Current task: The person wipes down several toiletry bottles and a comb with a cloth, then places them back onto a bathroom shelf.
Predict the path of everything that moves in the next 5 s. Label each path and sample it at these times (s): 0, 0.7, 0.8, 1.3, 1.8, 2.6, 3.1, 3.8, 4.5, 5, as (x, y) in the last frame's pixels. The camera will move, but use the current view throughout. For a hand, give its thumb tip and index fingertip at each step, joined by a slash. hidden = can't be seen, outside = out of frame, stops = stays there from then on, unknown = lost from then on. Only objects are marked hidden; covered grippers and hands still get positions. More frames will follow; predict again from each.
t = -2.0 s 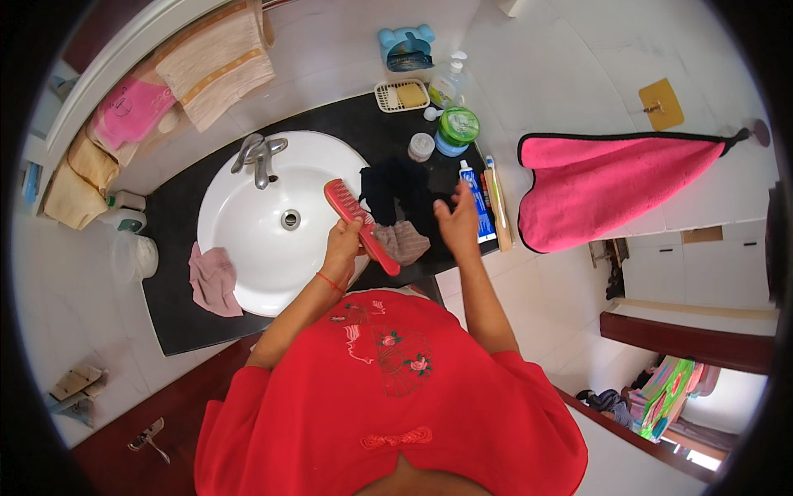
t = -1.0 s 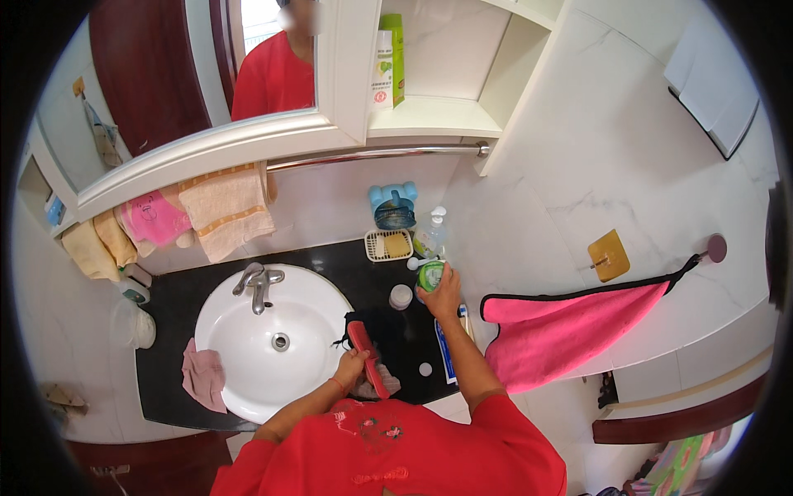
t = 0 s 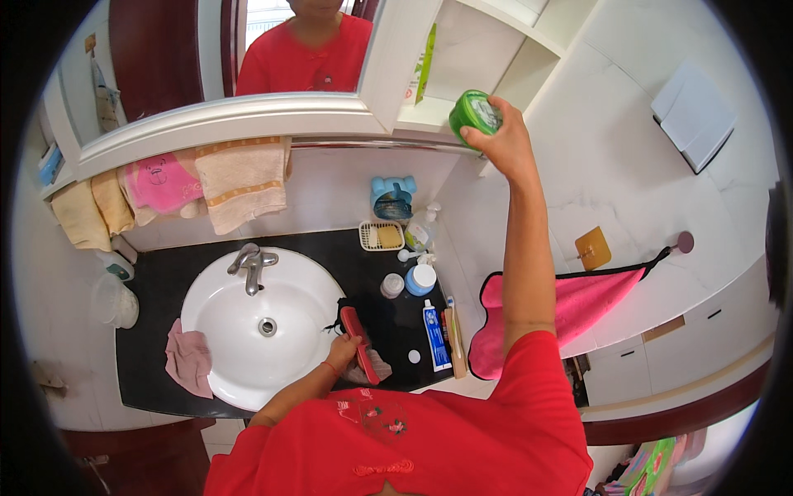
blue jar with white lid: (420, 279) (420, 279) (420, 279) (420, 279) (420, 279) (427, 275) (327, 312) (286, 329) (286, 337) (293, 344)
pink plastic comb: (358, 343) (360, 343) (360, 344) (360, 346) (358, 348) (363, 342) (359, 339) (363, 336) (380, 344) (380, 344)
left hand: (359, 337)/(363, 339) (361, 340)/(364, 342) (361, 339)/(365, 341) (361, 340)/(365, 341) (360, 341)/(363, 345) (369, 319)/(361, 316) (325, 311)/(312, 301) (284, 331)/(270, 318) (271, 328)/(278, 323) (280, 333)/(284, 331)
right hand: (465, 132)/(491, 102) (461, 113)/(481, 100) (462, 112)/(484, 98) (490, 103)/(514, 94) (426, 288)/(449, 271) (421, 287)/(444, 260) (373, 321)/(397, 284) (366, 366)/(377, 353) (405, 332)/(412, 337) (391, 308)/(398, 302)

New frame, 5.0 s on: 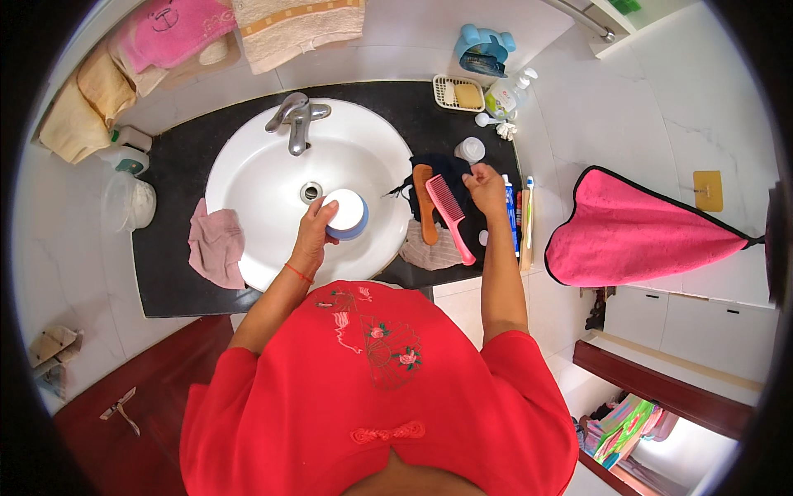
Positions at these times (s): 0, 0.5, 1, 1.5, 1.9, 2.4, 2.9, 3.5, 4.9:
blue jar with white lid: (344, 213) (359, 200) (384, 171) (396, 181) (385, 186) (394, 202) (394, 212) (405, 216) (399, 205)
dark navy cloth: (451, 176) (552, 151) (420, 170) (459, 199) (428, 183) (435, 167) (409, 183) (462, 207) (425, 173)
left hand: (332, 201)/(333, 198) (346, 184)/(348, 181) (370, 153)/(371, 138) (356, 151)/(390, 147) (367, 169)/(386, 148) (362, 171)/(393, 170) (376, 180)/(394, 169) (376, 175)/(409, 187) (381, 177)/(395, 185)
right hand: (463, 177)/(471, 171) (581, 157)/(574, 137) (428, 164)/(425, 137) (482, 169)/(456, 139) (431, 171)/(428, 152) (446, 143)/(440, 140) (427, 175)/(421, 157) (485, 180)/(451, 160) (435, 161)/(416, 155)

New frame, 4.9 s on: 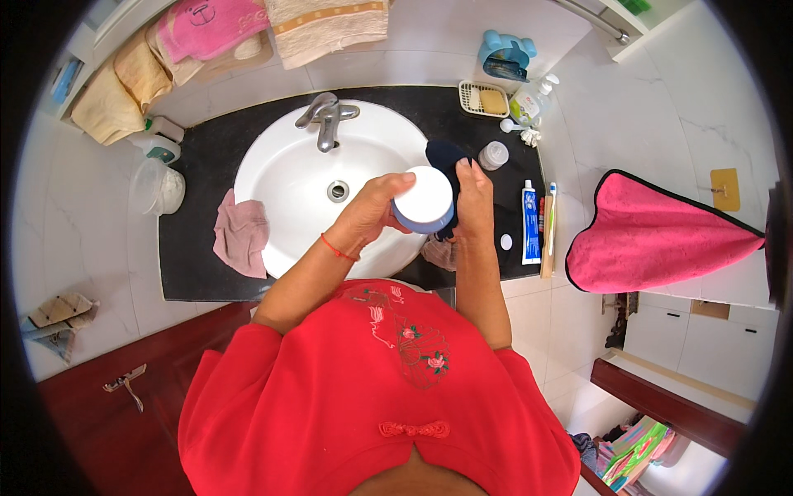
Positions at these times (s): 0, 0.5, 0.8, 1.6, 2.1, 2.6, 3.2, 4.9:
blue jar with white lid: (423, 200) (418, 170) (426, 233) (443, 181) (425, 185) (411, 172) (396, 157) (425, 246)
dark navy cloth: (446, 164) (451, 186) (423, 188) (478, 157) (472, 172) (467, 162) (418, 175) (416, 207)
left hand: (406, 170)/(420, 181) (388, 157)/(416, 150) (420, 219)/(427, 198) (413, 178)/(416, 165) (433, 189)/(411, 161) (417, 173)/(393, 148) (399, 163)/(379, 144) (426, 258)/(427, 202)
right hand: (459, 159)/(441, 153) (442, 196)/(465, 158) (436, 191)/(412, 174) (469, 179)/(478, 152) (496, 164)/(483, 157) (461, 164)/(478, 155) (408, 180)/(429, 168) (420, 204)/(407, 172)

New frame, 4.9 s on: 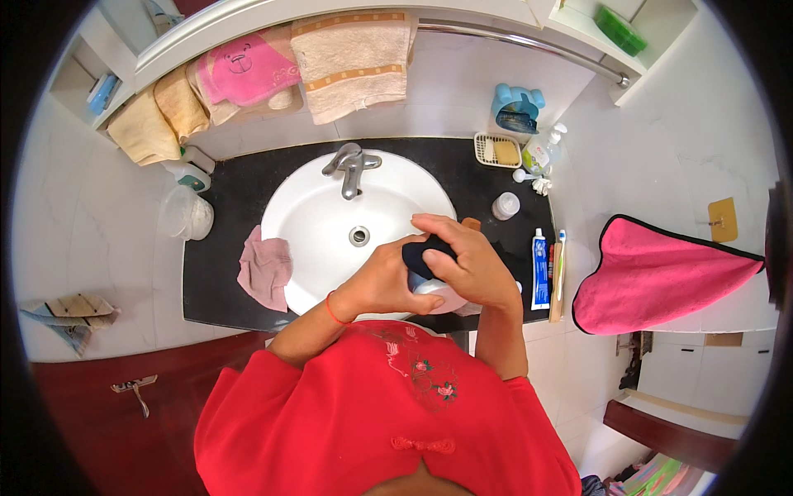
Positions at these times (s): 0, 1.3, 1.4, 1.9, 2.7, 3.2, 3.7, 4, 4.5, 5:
blue jar with white lid: (435, 290) (450, 211) (446, 215) (446, 221) (478, 227) (485, 234) (487, 199) (473, 216) (444, 191) (436, 184)
dark navy cloth: (428, 255) (488, 205) (489, 204) (466, 191) (510, 199) (508, 189) (515, 175) (496, 182) (476, 205) (512, 202)
left hand: (436, 301)/(439, 251) (460, 223)/(432, 195) (456, 231)/(423, 200) (447, 220)/(438, 199) (483, 257)/(450, 189) (491, 271)/(459, 197) (437, 201)/(453, 187) (448, 192)/(461, 188) (420, 175)/(435, 167) (396, 179)/(443, 166)
right hand: (431, 253)/(421, 224) (453, 244)/(483, 201) (458, 232)/(478, 194) (485, 205)/(467, 181) (524, 199)/(488, 181) (516, 186)/(490, 174) (509, 199)/(502, 180) (503, 193)/(496, 182) (485, 226)/(476, 182) (543, 207)/(518, 165)

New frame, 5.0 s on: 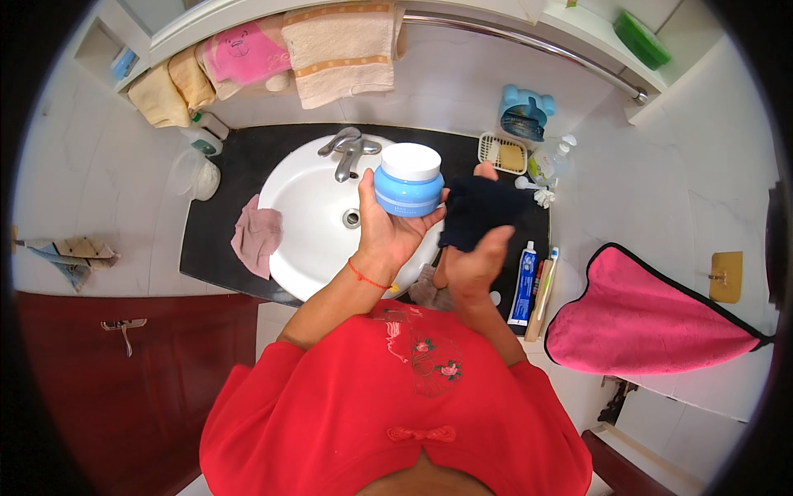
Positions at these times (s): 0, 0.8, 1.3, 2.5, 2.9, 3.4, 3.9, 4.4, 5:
blue jar with white lid: (409, 180) (419, 218) (384, 188) (666, 17) (655, 22) (660, 27) (664, 35) stops
dark navy cloth: (480, 210) (461, 190) (452, 201) (435, 256) (418, 258) (399, 251) (415, 235) (451, 304) (489, 340)
left hand: (370, 169)/(422, 162) (376, 190)/(424, 183) (353, 174)/(406, 159) (392, 197)/(440, 203) (376, 204)/(422, 207) (350, 202)/(396, 204) (378, 194)/(415, 203) (425, 333)/(449, 320) (464, 280)/(476, 262)
right hand: (510, 220)/(497, 171) (479, 191)/(452, 171) (470, 203)/(484, 165) (653, 2)/(695, 37) (642, 13)/(675, 48) (667, 20)/(690, 62) (435, 268)/(435, 268) (462, 308)/(448, 300) (491, 345)/(494, 318)

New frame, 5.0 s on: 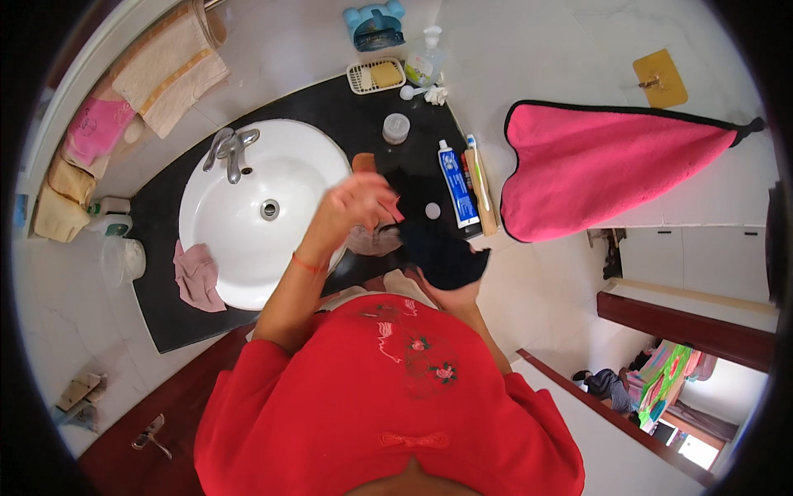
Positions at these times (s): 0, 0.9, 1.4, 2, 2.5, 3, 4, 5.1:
small translucent jar: (395, 128) (389, 146) (348, 188) (341, 164) (343, 190) (347, 199) (353, 216) (331, 196)
dark navy cloth: (444, 254) (484, 222) (364, 226) (418, 204) (398, 210) (405, 190) (360, 195) (378, 169)
left hand: (381, 209)/(386, 186) (398, 164)/(384, 118) (348, 215)/(354, 162) (357, 179)/(332, 139) (362, 219)/(334, 158) (365, 227)/(346, 172) (357, 223)/(345, 186) (343, 209)/(313, 170)
right hand: (447, 257)/(438, 230) (500, 217)/(480, 195) (372, 189)/(357, 164) (413, 178)/(393, 162) (387, 166)/(357, 161) (386, 170)/(369, 164) (341, 178)/(371, 152) (394, 143)/(387, 136)

